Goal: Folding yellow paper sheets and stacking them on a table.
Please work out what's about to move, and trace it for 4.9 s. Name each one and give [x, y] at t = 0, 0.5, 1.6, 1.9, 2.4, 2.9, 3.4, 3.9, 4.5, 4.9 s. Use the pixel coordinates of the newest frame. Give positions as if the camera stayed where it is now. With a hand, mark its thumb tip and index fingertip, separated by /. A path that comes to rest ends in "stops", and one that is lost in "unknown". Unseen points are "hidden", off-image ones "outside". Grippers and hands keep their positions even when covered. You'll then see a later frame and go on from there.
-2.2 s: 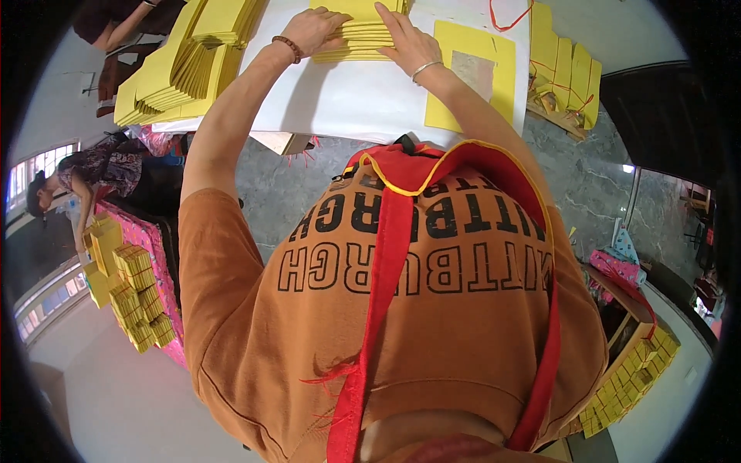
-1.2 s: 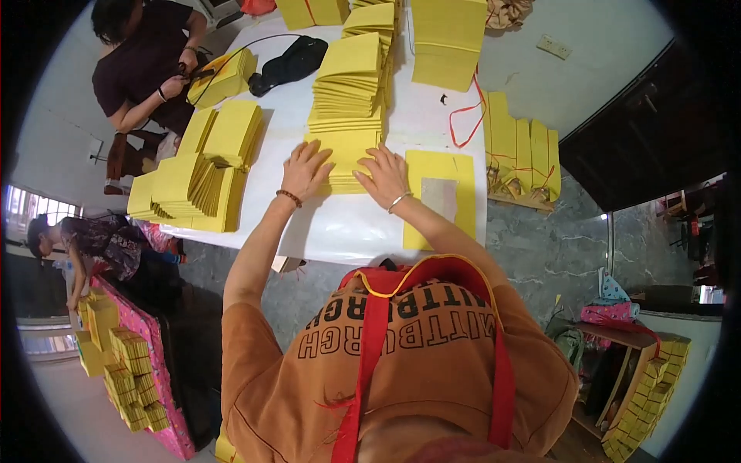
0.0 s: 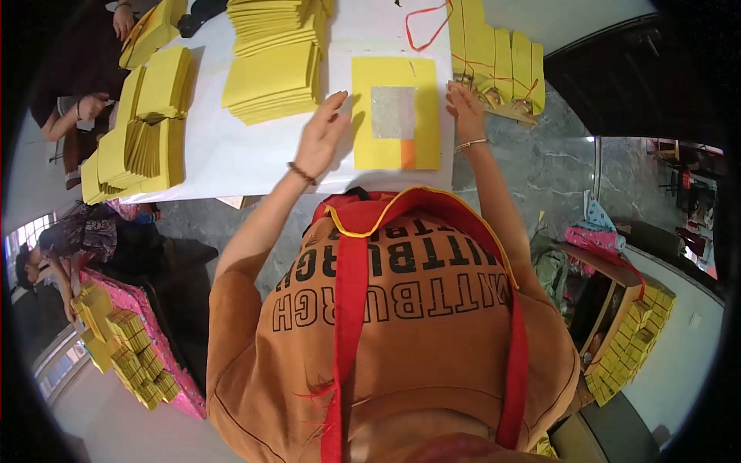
yellow paper sheet with silver foil: [395, 113] [395, 113] [406, 112] [405, 111] [407, 110] [407, 108] [410, 125] stops
left hand: [345, 120]/[341, 96] [359, 122]/[352, 102] [393, 150]/[390, 147] [392, 150]/[390, 147] [390, 142]/[386, 144] [380, 148]/[386, 124] [362, 145]/[384, 134] [368, 131]/[363, 135] [368, 125]/[362, 129] [381, 122]/[369, 103]
right hand: [449, 91]/[445, 84] [443, 112]/[439, 101] [444, 136]/[434, 136] [445, 134]/[434, 135] [441, 143]/[435, 134] [435, 139]/[434, 128] [444, 147]/[438, 132] [436, 135]/[440, 121] stops

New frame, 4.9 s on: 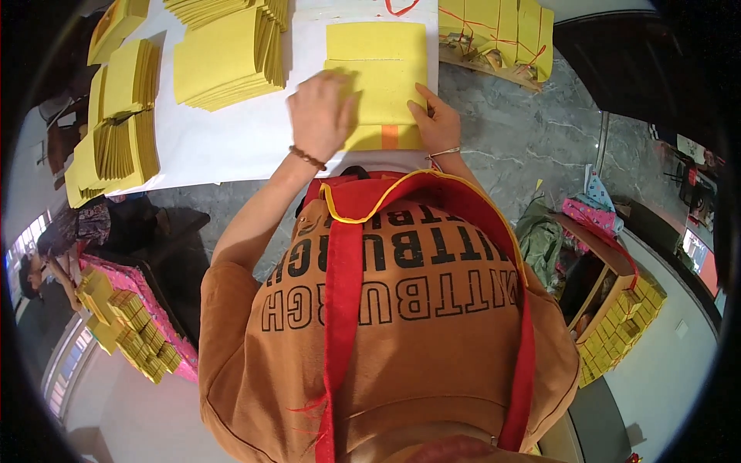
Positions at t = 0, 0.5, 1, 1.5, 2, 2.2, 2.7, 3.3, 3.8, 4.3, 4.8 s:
yellow paper sheet with silver foil: [377, 93] [376, 90] [373, 89] [373, 90] [267, 135] [242, 138] [247, 138] [239, 142] stops
left hand: [346, 97]/[331, 76] [387, 117]/[386, 82] [379, 126]/[379, 84] [375, 117]/[393, 83] [270, 145]/[270, 121] [247, 153]/[245, 130] [262, 154]/[250, 132] [358, 149]/[361, 131] [359, 130]/[355, 126] [358, 127]/[354, 124] [346, 125]/[350, 100]
right hand: [410, 104]/[420, 86] [379, 115]/[381, 85] [369, 122]/[378, 87] [394, 99]/[395, 66] [449, 83]/[448, 64] [434, 87]/[431, 73] [427, 94]/[424, 82] [409, 116]/[410, 106] [417, 108]/[411, 105] [418, 104]/[410, 102] [412, 111]/[411, 100]

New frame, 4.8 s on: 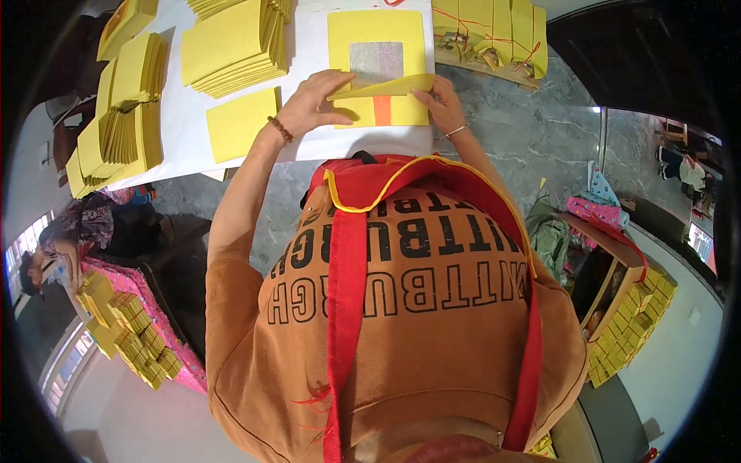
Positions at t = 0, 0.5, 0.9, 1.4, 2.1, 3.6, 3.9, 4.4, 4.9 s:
yellow paper sheet with silver foil: [377, 63] [381, 86] [383, 72] [381, 75] [381, 76] [259, 125] [249, 125] [251, 121] [237, 120]
left hand: [349, 105]/[353, 82] [342, 120]/[347, 109] [345, 70]/[332, 82] [343, 70]/[331, 71] [399, 94]/[400, 63] [244, 143]/[249, 115] [247, 143]/[250, 118] [258, 150]/[251, 115] [281, 139]/[289, 99]
right hand: [413, 95]/[412, 85] [418, 121]/[409, 108] [412, 89]/[416, 70] [409, 85]/[418, 66] [410, 86]/[420, 65] [444, 63]/[441, 52] [433, 67]/[429, 57] [432, 70]/[428, 60] [411, 101]/[409, 91]

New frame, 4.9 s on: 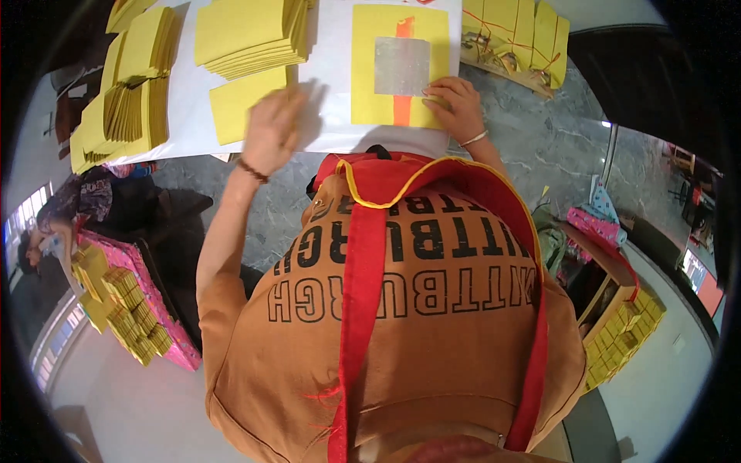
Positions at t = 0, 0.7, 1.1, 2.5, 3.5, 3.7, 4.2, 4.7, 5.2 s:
yellow paper sheet with silver foil: [401, 66] [401, 65] [401, 64] [405, 73] [400, 67] [401, 67] [400, 67] [400, 66] [324, 105]
left hand: [294, 130]/[306, 90] [378, 107]/[377, 104] [378, 107]/[375, 105] [360, 90]/[357, 87] [358, 72]/[345, 52] [403, 73]/[405, 44] [401, 91]/[410, 58] [397, 103]/[413, 69] [299, 125]/[313, 93]
right hand: [429, 103]/[429, 93] [440, 93]/[429, 94] [443, 91]/[430, 94] [432, 110]/[428, 97] [426, 82]/[439, 64] [426, 82]/[439, 63] [400, 92]/[409, 59] [409, 84]/[418, 50] [482, 61]/[480, 48]

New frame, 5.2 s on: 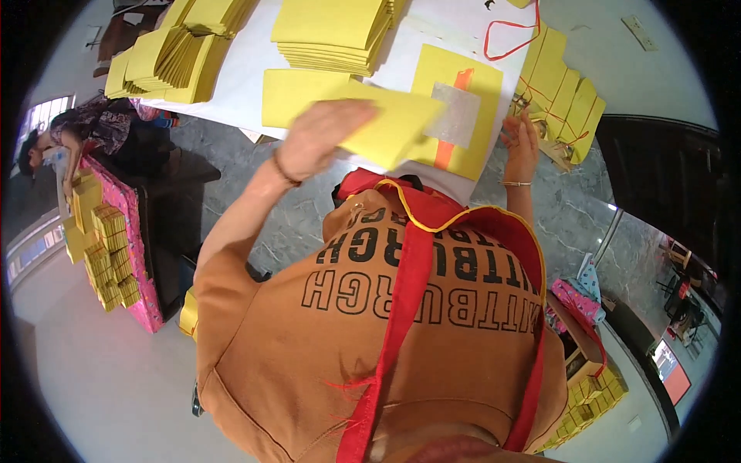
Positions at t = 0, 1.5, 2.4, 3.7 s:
yellow paper sheet with silver foil: [380, 123] [306, 96] stops
left hand: [352, 134]/[377, 109] [412, 155]/[427, 142] [417, 137]/[415, 138] [418, 97]/[402, 104]
right hand: [522, 125]/[523, 112] [464, 147]/[467, 136] [478, 140]/[469, 137] [478, 123]/[484, 119]

